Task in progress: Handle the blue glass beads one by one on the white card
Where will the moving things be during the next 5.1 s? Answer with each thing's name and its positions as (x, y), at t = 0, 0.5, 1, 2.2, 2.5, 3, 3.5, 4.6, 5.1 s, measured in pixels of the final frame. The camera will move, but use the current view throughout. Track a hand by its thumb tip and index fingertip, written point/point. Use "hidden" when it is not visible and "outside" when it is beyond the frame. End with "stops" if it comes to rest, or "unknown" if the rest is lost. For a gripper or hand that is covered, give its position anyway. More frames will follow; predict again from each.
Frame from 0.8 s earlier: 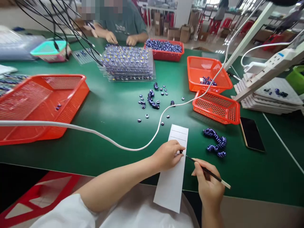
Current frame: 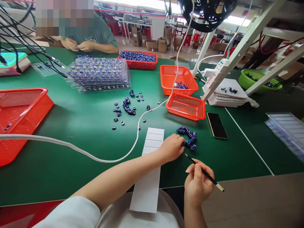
black tweezers with a pale end: (204, 172) (201, 169) (172, 158) (173, 158) (178, 162) (188, 161) (186, 161) (181, 163) (180, 163)
blue glass bead: (183, 144) hidden hidden hidden (146, 155) (160, 148) hidden (161, 153) (161, 154)
left hand: (183, 147)/(183, 144) (167, 150)/(168, 151) (144, 158)/(150, 159) (144, 160)/(151, 160) (147, 160)/(146, 153) (162, 152)/(161, 150) (160, 153)/(162, 152) (160, 157)/(165, 151) (159, 157)/(164, 152)
right hand: (199, 164)/(199, 166) (194, 163)/(196, 164) (162, 156)/(165, 157) (163, 156)/(165, 157) (169, 159)/(170, 158) (181, 156)/(182, 157) (179, 157)/(181, 157) (173, 158)/(173, 157) (172, 158)/(172, 157)

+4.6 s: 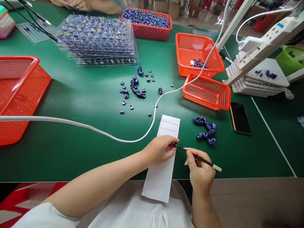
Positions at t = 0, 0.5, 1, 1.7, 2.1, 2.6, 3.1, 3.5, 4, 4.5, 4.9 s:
black tweezers with a pale end: (199, 158) (199, 158) (198, 159) (198, 157) (205, 159) (229, 173) (237, 135) (221, 138) (222, 161) (192, 156) (186, 152)
blue glass bead: (175, 144) (175, 145) (175, 145) (175, 145) (160, 128) (134, 110) stops
blue glass bead: hidden hidden hidden hidden hidden hidden hidden hidden (189, 139) (173, 140) (158, 142)
curvy chain of stacked blue beads: (207, 130) (207, 130) (207, 130) (207, 130) (207, 130) (207, 130) (206, 130) (197, 129) stops
left hand: (174, 148)/(179, 143) (173, 148)/(179, 144) (173, 148)/(178, 144) (174, 149)/(178, 144) (159, 131)/(165, 126) (195, 146)/(197, 136) (193, 141)/(195, 137) (187, 145)/(187, 143) (182, 146)/(188, 146) (158, 141)/(161, 142) (158, 147)/(162, 140)
right hand: (189, 152)/(189, 150) (189, 152)/(188, 150) (188, 152)/(188, 150) (188, 151)/(187, 151) (195, 154)/(195, 153) (220, 163)/(221, 164) (236, 129)/(233, 130) (217, 131)/(216, 131) (218, 156)/(217, 156) (181, 153)/(182, 151) (175, 148)/(177, 149)

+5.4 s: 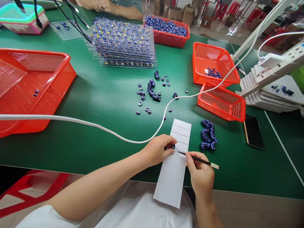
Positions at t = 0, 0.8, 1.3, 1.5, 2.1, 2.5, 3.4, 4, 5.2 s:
black tweezers with a pale end: (198, 160) (198, 160) (207, 166) (203, 165) (202, 166) (210, 167) (214, 166) (212, 167) (214, 170)
blue glass bead: (173, 146) (173, 145) (173, 144) (173, 147) (174, 153) (175, 151) (192, 156) (191, 152) (185, 152)
left hand: (172, 151)/(176, 146) (171, 149)/(176, 144) (172, 147)/(176, 144) (171, 151)/(178, 152) (171, 158)/(175, 157) (173, 153)/(181, 149) (199, 163)/(191, 155) (194, 155)/(191, 151) (185, 156)/(190, 151)
right hand: (187, 155)/(188, 155) (188, 155)/(188, 156) (196, 158)/(196, 158) (193, 160)/(193, 160) (192, 160)/(191, 161) (200, 161)/(199, 161) (210, 163)/(210, 162) (205, 162)/(207, 162) (203, 162)/(203, 162)

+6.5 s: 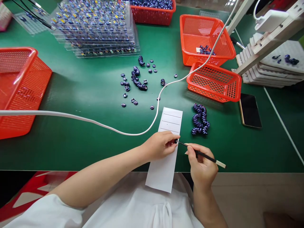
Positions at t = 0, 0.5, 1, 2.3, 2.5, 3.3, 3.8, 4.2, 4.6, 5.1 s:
black tweezers with a pale end: (202, 155) (201, 155) (200, 158) (202, 157) (201, 158) (201, 158) (192, 164) (200, 160) (201, 159) (201, 158)
right hand: (190, 147)/(190, 146) (189, 148)/(189, 147) (187, 152)/(188, 149) (189, 151)/(190, 147) (189, 150)/(190, 148) (188, 151)/(188, 148) (183, 156)/(180, 155) (188, 154)/(188, 152) (188, 151)/(188, 149) (189, 151)/(188, 148)

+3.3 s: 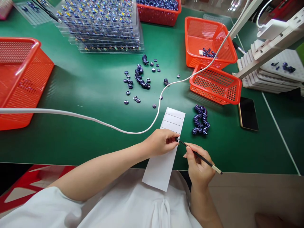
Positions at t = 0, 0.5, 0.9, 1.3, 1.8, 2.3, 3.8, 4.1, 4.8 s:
black tweezers with a pale end: (200, 157) (192, 162) (200, 159) (200, 158) (201, 157) (212, 156) (226, 160) (217, 156) (194, 152)
blue glass bead: (177, 139) (176, 138) (177, 138) (177, 139) (177, 141) (157, 117) (144, 103) stops
left hand: (177, 143)/(181, 139) (176, 142)/(180, 137) (176, 142)/(181, 137) (176, 142)/(181, 138) (176, 144)/(181, 140) (154, 122)/(161, 113) (194, 139)/(193, 138) (172, 135)/(171, 136) (162, 149)/(168, 147)
right hand: (188, 150)/(189, 147) (184, 155)/(181, 153) (189, 153)/(189, 150) (188, 150)/(188, 147) (189, 149)/(189, 147) (202, 150)/(202, 147) (221, 152)/(219, 152) (209, 149)/(209, 147) (182, 148)/(183, 148)

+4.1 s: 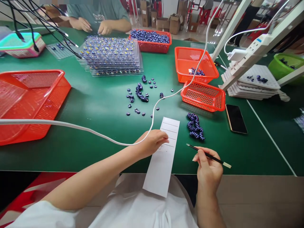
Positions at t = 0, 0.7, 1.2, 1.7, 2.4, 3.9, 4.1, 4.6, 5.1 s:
black tweezers with a pale end: (209, 156) (188, 154) (189, 154) (199, 153) (197, 154) (195, 154) (195, 154) (193, 153) (191, 157)
left hand: (167, 140)/(167, 141) (159, 153)/(165, 152) (160, 153)/(166, 151) (170, 148)/(170, 143) (173, 151)/(170, 145) (173, 149)/(173, 144) (173, 149)/(173, 145) (173, 150)/(173, 145) (172, 147)/(173, 143)
right hand: (200, 150)/(201, 149) (177, 151)/(179, 152) (178, 151)/(180, 152) (191, 149)/(193, 149) (189, 150)/(191, 150) (184, 150)/(184, 148) (184, 149)/(184, 148) (183, 149)/(183, 148) (182, 155)/(180, 151)

